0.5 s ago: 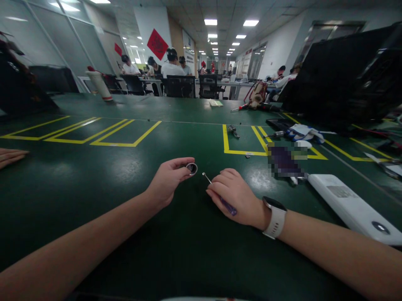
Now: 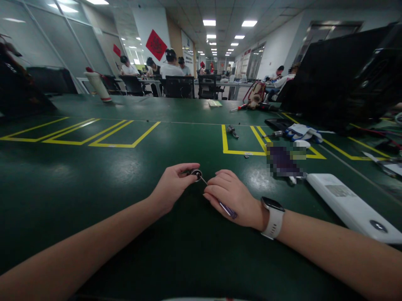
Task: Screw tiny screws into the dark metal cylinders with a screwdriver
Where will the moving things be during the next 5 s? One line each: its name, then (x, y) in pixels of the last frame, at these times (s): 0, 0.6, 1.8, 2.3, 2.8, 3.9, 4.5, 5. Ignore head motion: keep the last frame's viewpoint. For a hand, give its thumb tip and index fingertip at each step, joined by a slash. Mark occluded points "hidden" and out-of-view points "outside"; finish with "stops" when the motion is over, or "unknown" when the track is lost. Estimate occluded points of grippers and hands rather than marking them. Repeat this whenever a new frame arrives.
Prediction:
purple-handled screwdriver: (222, 203) (224, 200) (233, 194) (226, 197) (225, 200) (226, 200) (228, 201) (227, 203)
right hand: (206, 197)/(205, 197) (209, 196)/(207, 199) (215, 188)/(216, 196) (208, 195)/(207, 195) (208, 197)/(207, 198) (208, 197)/(207, 198) (209, 198)/(208, 199) (210, 201)/(208, 199)

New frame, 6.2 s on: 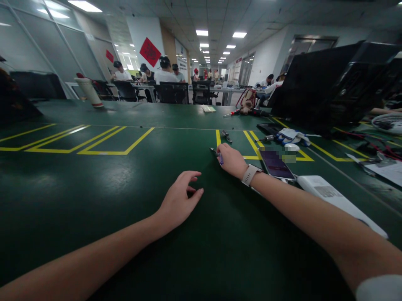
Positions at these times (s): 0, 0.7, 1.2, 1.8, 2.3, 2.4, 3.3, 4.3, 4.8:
purple-handled screwdriver: (220, 157) (234, 139) hidden hidden (234, 154) (235, 155) (211, 198) (209, 206) (224, 182)
dark metal cylinder: (225, 135) (225, 135) (224, 136) (229, 143) (223, 149) (222, 149) (184, 196) (164, 180) (176, 175)
left hand: (202, 190)/(202, 175) (203, 195)/(209, 187) (205, 200)/(211, 193) (206, 201)/(211, 194) (207, 201)/(211, 194) (204, 196)/(209, 190) (204, 145)/(208, 143) (176, 182)/(173, 174) (189, 180)/(187, 167)
right hand: (220, 158)/(217, 154) (230, 138)/(230, 139) (227, 142)/(229, 139) (230, 151)/(232, 147) (229, 156)/(233, 154) (231, 155)/(232, 156) (205, 199)/(200, 196) (202, 205)/(195, 210) (213, 178)/(210, 189)

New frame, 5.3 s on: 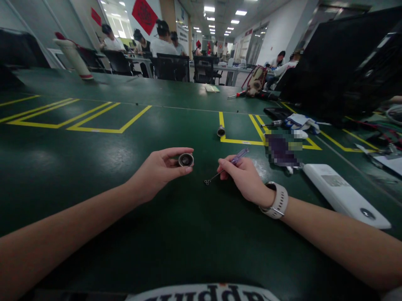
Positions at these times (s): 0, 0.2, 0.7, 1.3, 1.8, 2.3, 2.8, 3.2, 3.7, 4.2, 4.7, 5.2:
purple-handled screwdriver: (231, 163) (231, 172) (234, 179) (223, 168) (233, 165) (234, 168) (234, 159) (222, 169) (218, 174) (215, 178) (214, 179) (219, 177)
dark metal cylinder: (186, 161) (186, 162) (190, 166) (193, 164) (189, 159) (189, 161) stops
tiny metal ring fastener: hidden hidden hidden hidden (204, 180) (204, 180) (202, 168) hidden hidden hidden hidden hidden
right hand: (218, 161)/(218, 173) (214, 171)/(217, 182) (215, 177)/(212, 182) (211, 168)/(203, 165) (220, 157)/(222, 175) (215, 163)/(217, 181) (224, 153)/(220, 165) (207, 170)/(202, 168) (205, 175)/(198, 171) (206, 182)/(196, 173) (205, 182)/(193, 173) (206, 177)/(199, 174)

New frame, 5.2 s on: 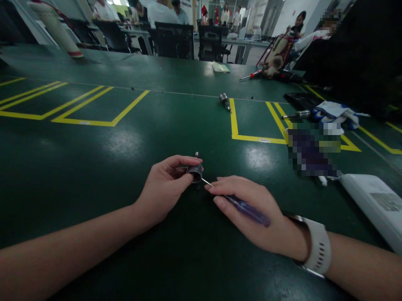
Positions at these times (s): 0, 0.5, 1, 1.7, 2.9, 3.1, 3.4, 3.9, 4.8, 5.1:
purple-handled screwdriver: (237, 203) (249, 179) (248, 188) (256, 186) (243, 203) (238, 198) (236, 202) (235, 204) (257, 204) (243, 209)
dark metal cylinder: (195, 173) (197, 167) (201, 168) (201, 158) (204, 161) (206, 164) (202, 165) (202, 166) (202, 162) (203, 160)
tiny metal ring fastener: hidden (212, 194) (208, 189) (211, 180) (207, 167) hidden hidden hidden hidden hidden
tiny metal ring fastener: (198, 187) (198, 187) (198, 187) (198, 187) (198, 187) (198, 187) (198, 187) (198, 187) (214, 200) (204, 190)
left hand: (198, 173)/(201, 164) (201, 178)/(200, 155) (203, 168)/(206, 155) (205, 166)/(206, 147) (208, 170)/(209, 152) (209, 173)/(212, 153) (205, 170)/(209, 155) (206, 170)/(209, 156) (208, 169)/(208, 153) (206, 166)/(205, 151)
right hand: (219, 203)/(208, 197) (226, 174)/(230, 189) (223, 184)/(225, 200) (230, 179)/(227, 188) (223, 199)/(217, 195) (222, 198)/(214, 191) (219, 201)/(211, 194) (218, 200)/(209, 194) (229, 195)/(230, 218) (220, 206)/(219, 216)

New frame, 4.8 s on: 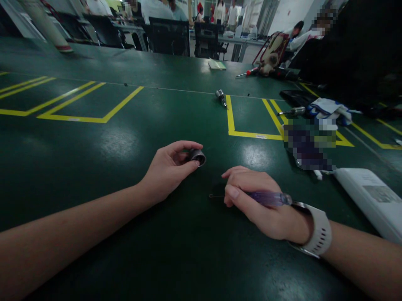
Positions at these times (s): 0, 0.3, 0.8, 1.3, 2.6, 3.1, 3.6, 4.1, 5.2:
purple-handled screwdriver: (254, 197) (240, 203) (239, 189) (236, 190) (243, 166) (244, 149) (239, 164) (233, 161) (231, 158)
dark metal cylinder: (198, 157) (199, 156) (198, 157) (199, 162) (193, 149) (196, 137) (197, 145) (200, 153) (202, 158)
tiny metal ring fastener: (210, 196) (200, 186) (201, 160) hidden hidden hidden hidden hidden hidden
left hand: (204, 164)/(204, 148) (202, 162)/(201, 146) (201, 161)/(203, 147) (202, 164)/(206, 152) (194, 156)/(199, 138) (205, 145)/(197, 135) (209, 148)/(200, 149) (207, 152)/(203, 157) (206, 154)/(205, 161)
right hand: (225, 189)/(227, 213) (216, 201)/(216, 211) (219, 190)/(210, 183) (216, 191)/(207, 180) (225, 160)/(219, 165) (236, 138)/(226, 147) (226, 161)/(214, 162) (229, 156)/(220, 164) (234, 150)/(226, 157)

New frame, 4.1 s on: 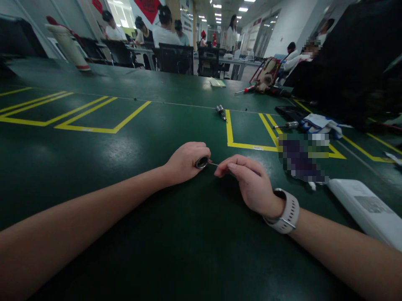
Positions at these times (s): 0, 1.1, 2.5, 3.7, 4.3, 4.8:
right hand: (228, 165)/(219, 173) (231, 160)/(224, 167) (233, 160)/(224, 170) (230, 157)/(222, 164) (232, 157)/(224, 165) (234, 158)/(228, 168)

